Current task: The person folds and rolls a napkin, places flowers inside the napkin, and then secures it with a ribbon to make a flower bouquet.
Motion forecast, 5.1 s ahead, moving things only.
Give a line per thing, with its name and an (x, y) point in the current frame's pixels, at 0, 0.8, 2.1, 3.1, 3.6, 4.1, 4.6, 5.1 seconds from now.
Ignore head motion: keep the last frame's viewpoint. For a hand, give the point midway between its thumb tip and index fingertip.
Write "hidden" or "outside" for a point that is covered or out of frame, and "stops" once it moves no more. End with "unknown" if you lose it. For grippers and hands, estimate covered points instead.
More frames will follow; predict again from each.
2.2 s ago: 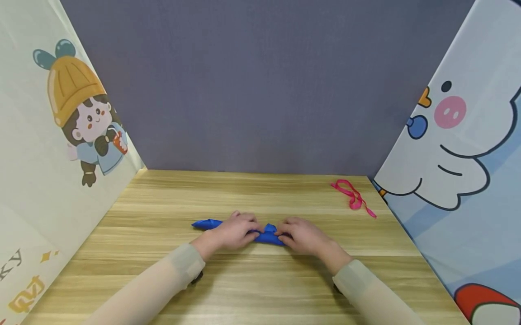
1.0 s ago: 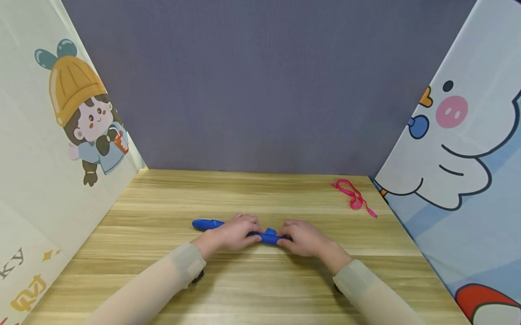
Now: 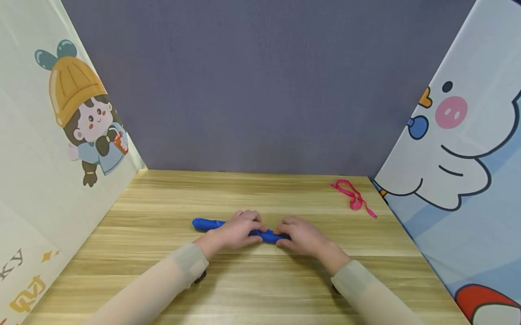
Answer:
blue napkin: (262, 235) (263, 233) (262, 222) (267, 230) stops
right hand: (278, 241) (279, 237) (279, 241) (275, 252) (276, 254) (311, 225) (350, 199) (360, 203)

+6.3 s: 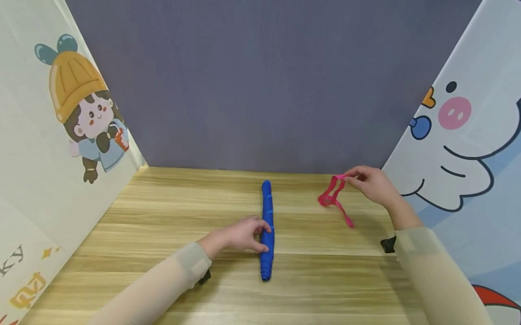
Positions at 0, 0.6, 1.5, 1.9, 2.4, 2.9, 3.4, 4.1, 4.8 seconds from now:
pink ribbon: (335, 193) (323, 187) (297, 200) (293, 200) (296, 204) (291, 194) (289, 193) (280, 195) (273, 209)
left hand: (271, 244) (272, 244) (286, 196) (287, 196) (282, 194) (277, 192) (259, 186) (232, 189) (277, 194)
right hand: (348, 180) (331, 176) (299, 194) (295, 195) (294, 199) (291, 196) (296, 198) (298, 201) (287, 203)

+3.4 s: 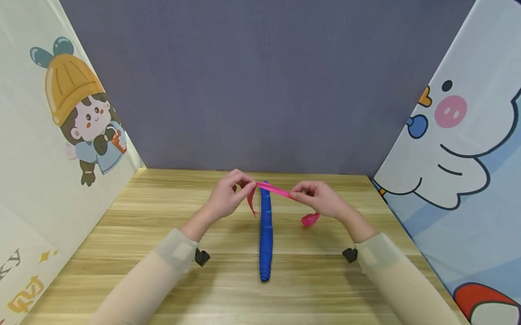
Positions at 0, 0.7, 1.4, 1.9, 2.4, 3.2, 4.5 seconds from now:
pink ribbon: (285, 193) (277, 196) (271, 210) (272, 201) (275, 201) (274, 197) (272, 198)
left hand: (257, 186) (229, 190) (275, 194) (270, 201) (268, 203) (264, 202) (254, 199)

